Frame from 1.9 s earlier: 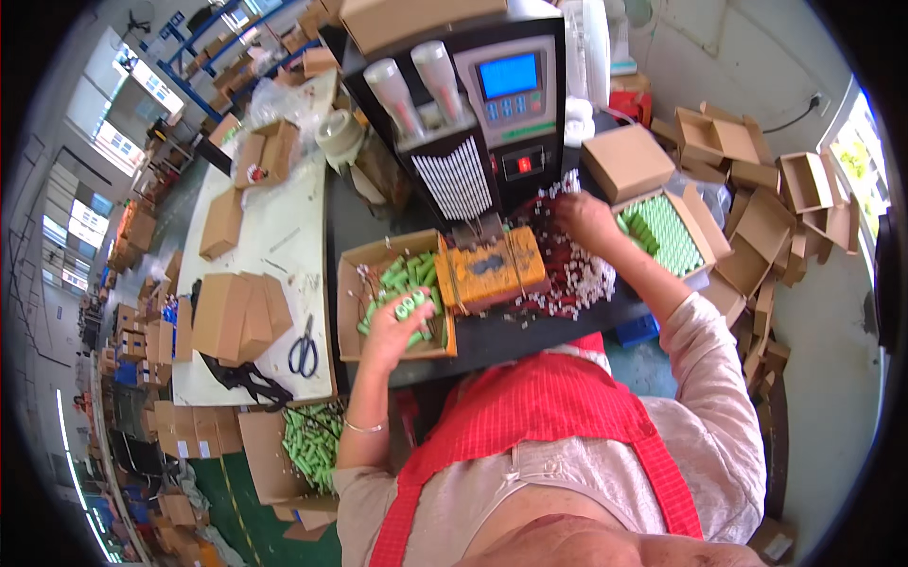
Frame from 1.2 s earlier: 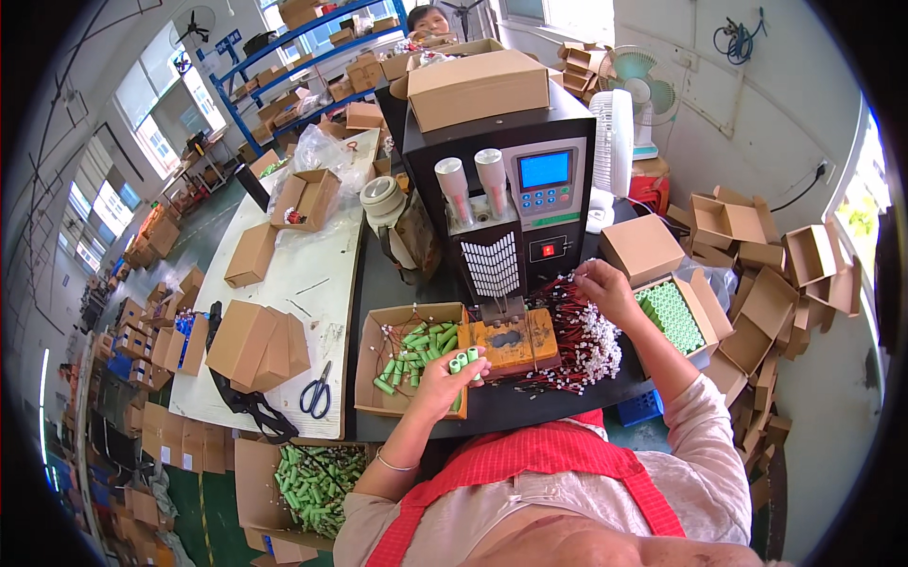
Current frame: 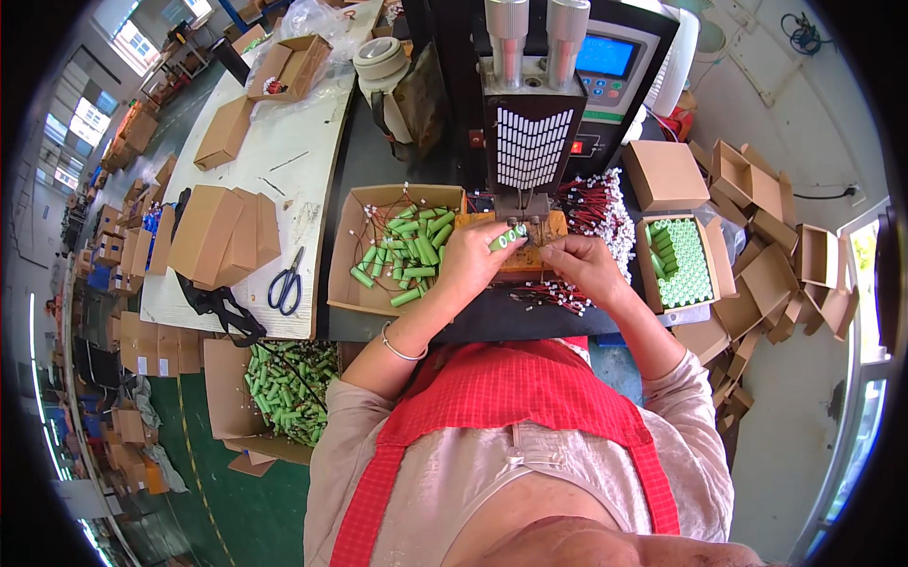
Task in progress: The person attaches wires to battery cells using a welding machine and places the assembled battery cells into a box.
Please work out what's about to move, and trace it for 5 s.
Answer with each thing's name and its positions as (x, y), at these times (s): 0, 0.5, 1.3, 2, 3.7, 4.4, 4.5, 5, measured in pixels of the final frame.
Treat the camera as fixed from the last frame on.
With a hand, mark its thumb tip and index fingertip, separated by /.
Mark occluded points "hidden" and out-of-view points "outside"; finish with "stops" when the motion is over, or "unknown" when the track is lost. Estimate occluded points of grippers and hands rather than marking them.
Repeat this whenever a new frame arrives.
bunch of green battery cells: (508, 237) (507, 235) (497, 236) (498, 233) (498, 258) (502, 237) (504, 237) (491, 249)
red and black connector wire: (538, 241) (539, 238) (527, 235) (524, 228) hidden hidden hidden hidden
red and black connector wire: hidden hidden hidden hidden (528, 281) (526, 235) (528, 233) (523, 276)
left hand: (522, 242)/(512, 235) (519, 240)/(511, 225) (511, 244)/(505, 226) (509, 241)/(507, 228) (525, 262)/(520, 243) (518, 241)/(512, 224) (517, 240)/(512, 225) (498, 255)/(506, 235)
right hand: (544, 250)/(544, 260) (546, 252)/(544, 261) (537, 239)/(536, 247) (533, 234)/(531, 246) (537, 277)/(536, 277) (534, 241)/(536, 250) (536, 242)/(536, 249) (539, 284)/(537, 277)

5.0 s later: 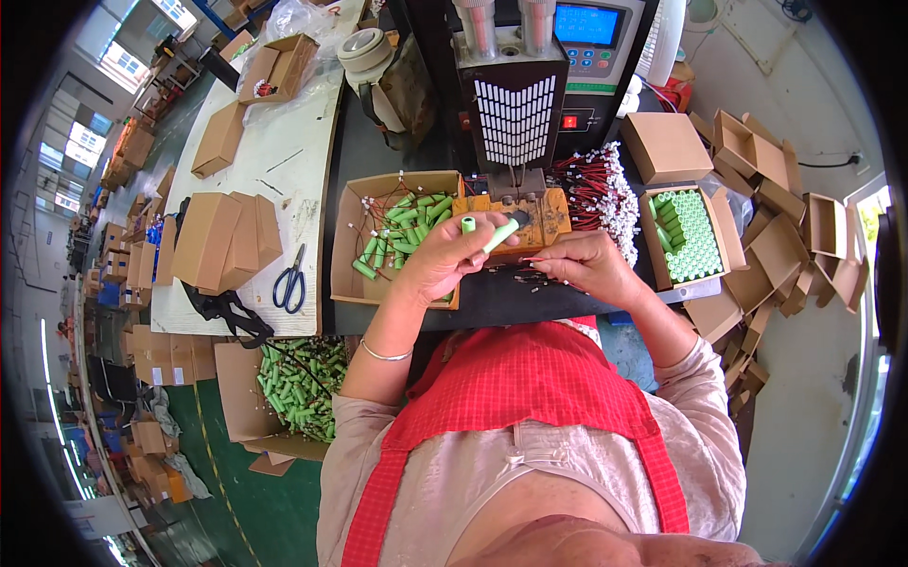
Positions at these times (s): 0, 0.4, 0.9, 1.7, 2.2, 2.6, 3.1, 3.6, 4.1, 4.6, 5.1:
bunch of green battery cells: (490, 232) (499, 223) (502, 216) (432, 231) (520, 228) (520, 230) (510, 213) (510, 214) (499, 214) (509, 215) (458, 207)
red and black connector wire: (525, 258) (528, 223) (526, 217) hidden hidden hidden hidden hidden hidden hidden hidden
red and black connector wire: hidden hidden hidden hidden (612, 246) (549, 265) (533, 219) (530, 213) (535, 223) (522, 220) hidden
left hand: (497, 239)/(504, 218) (513, 228)/(512, 210) (513, 218)/(505, 210) (444, 236)/(445, 212) (533, 240)/(532, 217) (535, 239)/(532, 220) (513, 224)/(508, 208) (515, 223)/(512, 209) (506, 229)/(502, 210) (507, 228)/(504, 210) (461, 219)/(453, 203)
right hand: (542, 266)/(539, 259) (538, 232)/(536, 236) (537, 226)/(536, 234) (589, 212)/(592, 207) (621, 242)/(621, 243) (560, 273)/(556, 261) (543, 223)/(543, 235) (540, 220)/(536, 227) (548, 225)/(543, 233) (529, 225)/(523, 229) (556, 225)/(550, 225)

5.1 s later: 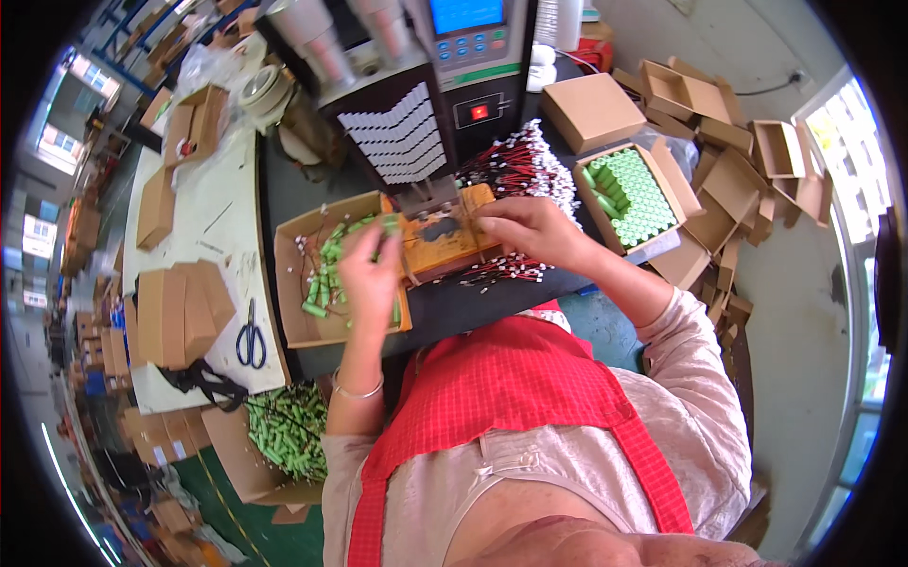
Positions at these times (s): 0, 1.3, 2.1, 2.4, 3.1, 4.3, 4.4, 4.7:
bunch of green battery cells: hidden hidden (530, 330) (519, 330) (465, 314) (440, 301) (442, 300) (426, 239)
red and black connector wire: hidden hidden hidden hidden (570, 246) (489, 295) (488, 298) (467, 222)
left hand: (395, 237)/(383, 222) (339, 272)/(336, 263) (552, 350)/(564, 324) (544, 354)/(551, 326) (479, 313)/(478, 295) (461, 302)/(461, 281) (465, 302)/(465, 282) (449, 242)/(437, 226)
right hand: (491, 221)/(486, 222) (593, 175)/(604, 169) (545, 194)/(547, 183) (556, 154)/(553, 146) (575, 237)/(573, 233) (505, 311)/(494, 296) (501, 308)/(488, 290) (484, 225)/(488, 238)

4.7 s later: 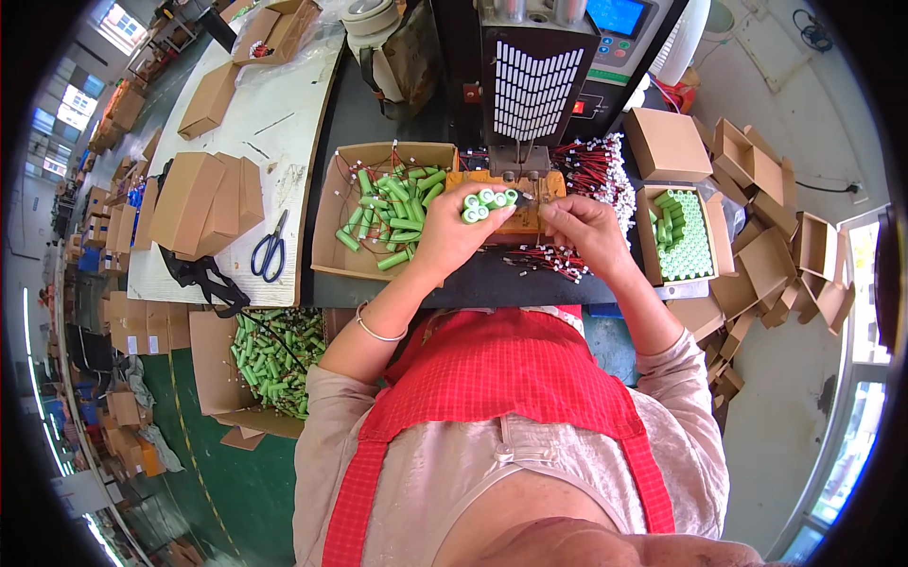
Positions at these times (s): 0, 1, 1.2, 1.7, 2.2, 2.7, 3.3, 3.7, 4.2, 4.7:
bunch of green battery cells: (487, 204) (477, 236) (469, 225) (488, 204) (489, 200) (370, 199) (391, 217) (448, 222) (491, 215) (525, 214)
red and black connector wire: (531, 201) (507, 249) (521, 234) (529, 207) (521, 190) hidden hidden hidden hidden hidden
red and black connector wire: hidden hidden hidden hidden hidden (609, 158) (621, 184) (609, 176) (649, 175) (616, 190)
left hand: (508, 214)/(501, 195) (487, 221)/(494, 214) (491, 222)/(493, 208) (506, 210)/(499, 189) (505, 201)/(502, 186) (398, 201)/(389, 186) (419, 225)/(415, 208) (472, 232)/(472, 214) (522, 229)/(520, 208) (553, 229)/(551, 209)
right hand: (546, 209)/(545, 224) (525, 258)/(516, 249) (548, 249)/(542, 232) (543, 215)/(539, 196) (535, 210)/(530, 191) (617, 167)/(617, 159) (630, 190)/(632, 192) (616, 184)/(623, 183) (658, 198)/(658, 198) (634, 197)/(634, 194)

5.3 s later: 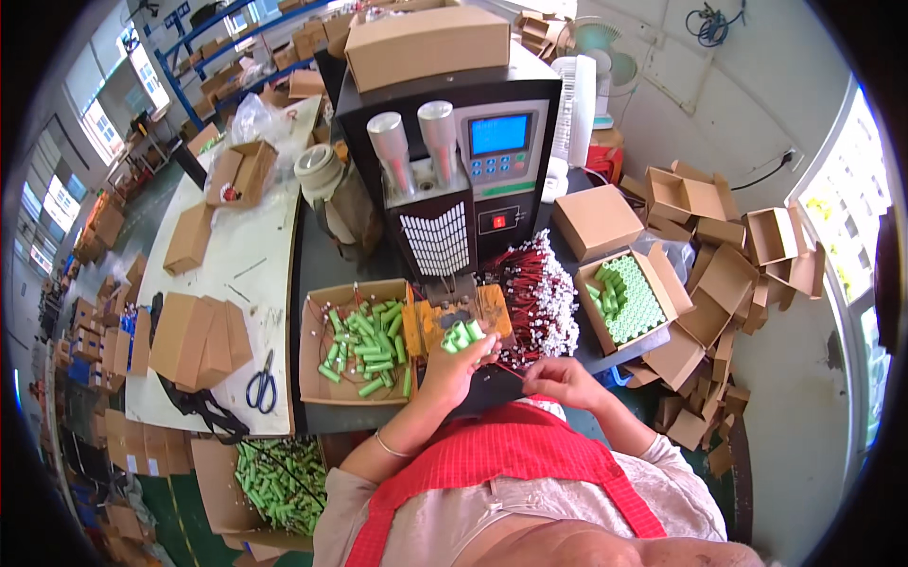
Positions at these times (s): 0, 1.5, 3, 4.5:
bunch of green battery cells: (463, 336) (447, 316) (415, 324) (448, 319)
red and black connector wire: (509, 371) (469, 304) hidden hidden
left hand: (488, 340)/(484, 325) (461, 314)/(455, 305) (435, 326)/(426, 312) (463, 316)/(452, 303)
right hand: (531, 387)/(528, 388) (476, 307)/(473, 318) (501, 299)/(498, 310) (510, 313)/(513, 308)

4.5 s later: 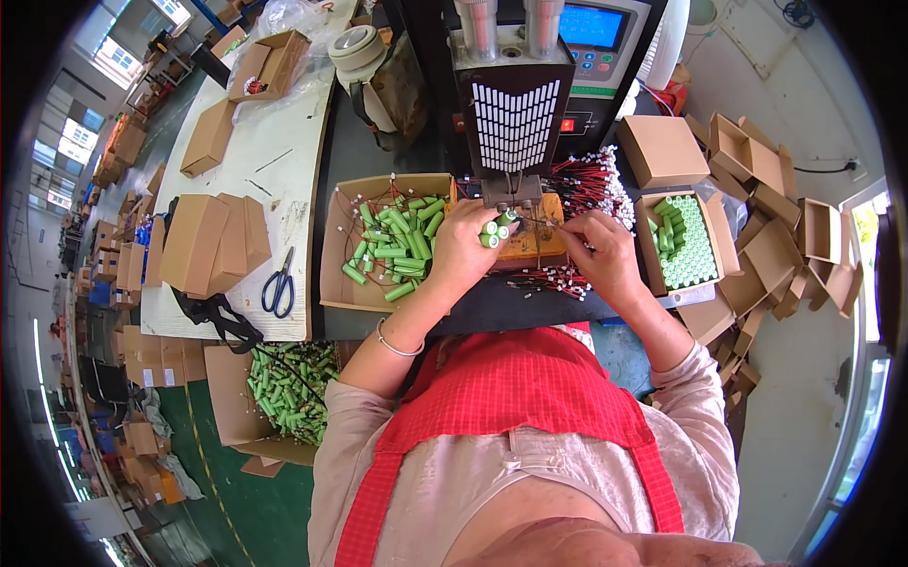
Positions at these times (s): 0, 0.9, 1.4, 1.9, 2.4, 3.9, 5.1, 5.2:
bunch of green battery cells: (495, 230) (474, 228) (483, 223) (380, 230) (456, 227) (486, 227) (452, 320) (475, 342)
red and black connector wire: (539, 223) (523, 229) (517, 212) hidden hidden hidden hidden hidden
red and black connector wire: hidden hidden hidden hidden (576, 238) (518, 228) hidden hidden
left hand: (512, 230)/(502, 212) (501, 240)/(491, 227) (501, 225)/(491, 215) (407, 230)/(391, 218) (479, 230)/(472, 214) (501, 236)/(496, 219) (471, 326)/(474, 318) (487, 348)/(493, 338)
right hand: (566, 235)/(571, 230) (539, 233)/(538, 236) (526, 217)/(527, 222) (608, 210)/(617, 210) (590, 246)/(591, 246) (531, 236)/(531, 232) (584, 199)/(592, 199) (593, 199)/(599, 198)

